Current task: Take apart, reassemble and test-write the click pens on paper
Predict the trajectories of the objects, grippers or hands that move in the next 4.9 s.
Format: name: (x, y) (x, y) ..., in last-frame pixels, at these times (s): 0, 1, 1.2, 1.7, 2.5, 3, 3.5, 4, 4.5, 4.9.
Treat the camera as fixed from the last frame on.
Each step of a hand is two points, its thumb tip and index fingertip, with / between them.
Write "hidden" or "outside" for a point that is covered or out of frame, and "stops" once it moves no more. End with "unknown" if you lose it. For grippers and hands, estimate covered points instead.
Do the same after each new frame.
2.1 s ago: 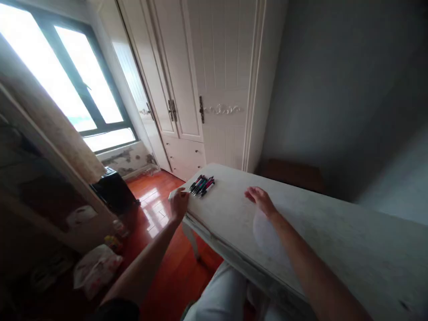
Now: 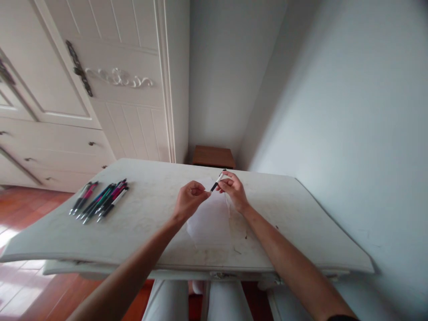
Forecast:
white click pen barrel: (220, 177) (198, 181) (197, 181) (201, 179) (206, 181) (209, 184) (211, 180) (210, 181) (207, 184) (207, 183)
left hand: (211, 194)/(203, 192) (214, 194)/(211, 189) (214, 192)/(212, 190) (200, 174)/(202, 185) (205, 181)/(201, 177) (206, 181)/(202, 186) (207, 184)/(202, 178) (200, 180)/(200, 183) (194, 175)/(191, 190) (201, 179)/(197, 173)
right hand: (220, 183)/(222, 174) (212, 192)/(213, 189) (214, 190)/(212, 188) (218, 183)/(217, 189) (226, 178)/(227, 189) (228, 176)/(227, 191) (230, 175)/(231, 189) (228, 177)/(232, 190) (224, 180)/(226, 194) (225, 179)/(227, 192)

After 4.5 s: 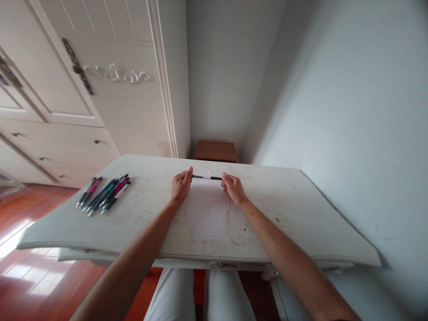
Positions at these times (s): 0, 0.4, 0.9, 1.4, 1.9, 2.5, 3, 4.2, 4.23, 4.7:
small silver pen tip cone: hidden hidden hidden hidden (225, 175) (233, 179) (233, 179) hidden hidden hidden
left hand: (192, 168)/(190, 184) (198, 172)/(195, 167) (195, 170)/(192, 186) (189, 166)/(190, 184) (187, 166)/(189, 183) (193, 170)/(190, 183) (194, 170)/(194, 179) (203, 177)/(202, 174) (203, 177)/(202, 174) (191, 167)/(193, 184)
right hand: (222, 173)/(225, 187) (223, 172)/(225, 185) (221, 172)/(220, 184) (217, 176)/(215, 176) (224, 174)/(225, 173) (234, 179)/(228, 177) (235, 180)/(230, 179) (221, 173)/(221, 183) (222, 174)/(220, 183) (216, 181)/(215, 180)

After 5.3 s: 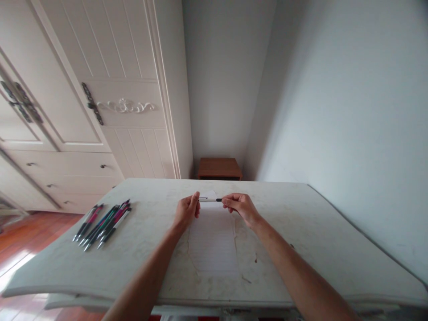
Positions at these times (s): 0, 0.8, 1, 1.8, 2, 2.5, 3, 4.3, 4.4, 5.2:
black pen grip section: hidden hidden hidden hidden hidden hidden hidden (242, 186) (241, 187) (235, 192)
thin ink refill: hidden hidden hidden hidden hidden hidden hidden (232, 181) (231, 182) (227, 189)
left hand: (199, 192)/(199, 209) (196, 192)/(199, 195) (203, 197)/(202, 199) (198, 192)/(197, 209) (196, 191)/(194, 213) (202, 195)/(201, 207) (202, 195)/(203, 197) (204, 199)/(199, 196) (203, 198)/(199, 195) (200, 206)/(200, 203)
right hand: (222, 200)/(223, 202) (224, 198)/(224, 200) (224, 197)/(225, 200) (223, 199)/(223, 201) (222, 201)/(223, 202) (225, 198)/(226, 201) (225, 198)/(226, 199) (245, 187)/(246, 189) (244, 187)/(245, 189) (238, 192)/(238, 191)

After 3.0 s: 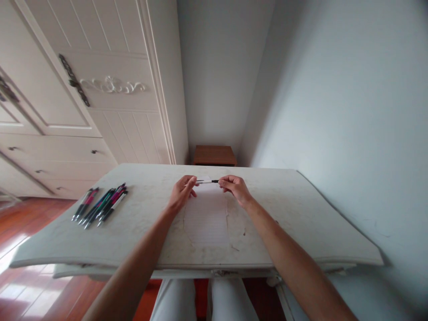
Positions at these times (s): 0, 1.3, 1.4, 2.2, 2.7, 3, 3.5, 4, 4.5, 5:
white click pen barrel: (203, 181) (201, 184) (201, 185) (199, 188) (194, 190) stops
black pen grip section: hidden (234, 170) (233, 171) (228, 175) (217, 183) (216, 183) (222, 178) (240, 179) stops
thin ink refill: hidden (226, 166) (225, 167) (220, 174) (210, 184) stops
left hand: (196, 178)/(198, 181) (198, 182)/(193, 180) (197, 182)/(194, 179) (194, 190)/(195, 187) (204, 187)/(204, 185) (202, 186)/(204, 187) (199, 185)/(202, 187) stops
right hand: (219, 182)/(219, 182) (238, 171)/(239, 173) (237, 172)/(238, 174) (231, 176)/(231, 175) (221, 184)/(221, 181) (221, 184)/(220, 182) (226, 179)/(226, 177) (241, 179)/(239, 178) (237, 182)/(237, 183) (238, 174)/(239, 172)

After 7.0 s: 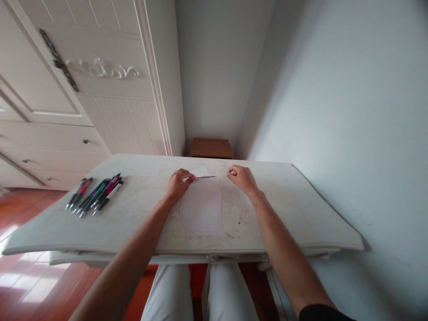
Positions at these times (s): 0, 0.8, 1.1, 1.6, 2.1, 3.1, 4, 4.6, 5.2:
white click pen barrel: (198, 177) (198, 177) (198, 177) (198, 177) (195, 178) (185, 162) (193, 176) (185, 175) (193, 178)
left hand: (194, 178)/(196, 179) (183, 170)/(181, 173) (174, 172)/(169, 179) (193, 175)/(188, 181) (193, 178)/(194, 179) (185, 164)/(188, 169) (202, 179)/(202, 173) (193, 168)/(194, 168) (196, 177)/(199, 176)
right hand: (230, 175)/(227, 175) (243, 157)/(239, 170) unknown

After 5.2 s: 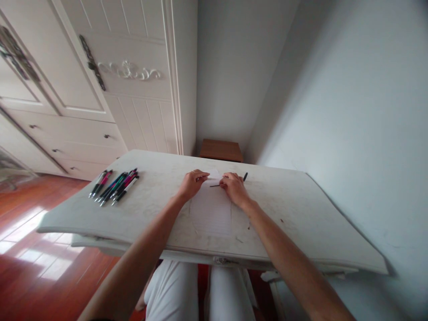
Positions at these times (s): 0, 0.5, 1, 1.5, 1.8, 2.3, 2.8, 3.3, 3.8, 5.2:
thin ink refill: (216, 185) (219, 184) (220, 181) (221, 181) (220, 181) (218, 183) (224, 174) (227, 174) (228, 177) (222, 182)
left hand: (207, 177)/(211, 176) (205, 179)/(208, 178) (208, 181)/(211, 180) (208, 182)/(211, 182) (208, 183)/(211, 182) (209, 182)/(211, 178) (202, 179)/(203, 179) (201, 174)/(203, 171) (202, 175)/(204, 173) (212, 182)/(213, 180)
right hand: (222, 184)/(219, 185) (225, 182)/(222, 184) (227, 179)/(225, 182) (227, 179)/(226, 182) (227, 179)/(225, 182) (221, 181)/(220, 182) (228, 173)/(228, 174) (234, 171)/(233, 174) (232, 173)/(232, 176) (228, 178)/(227, 180)

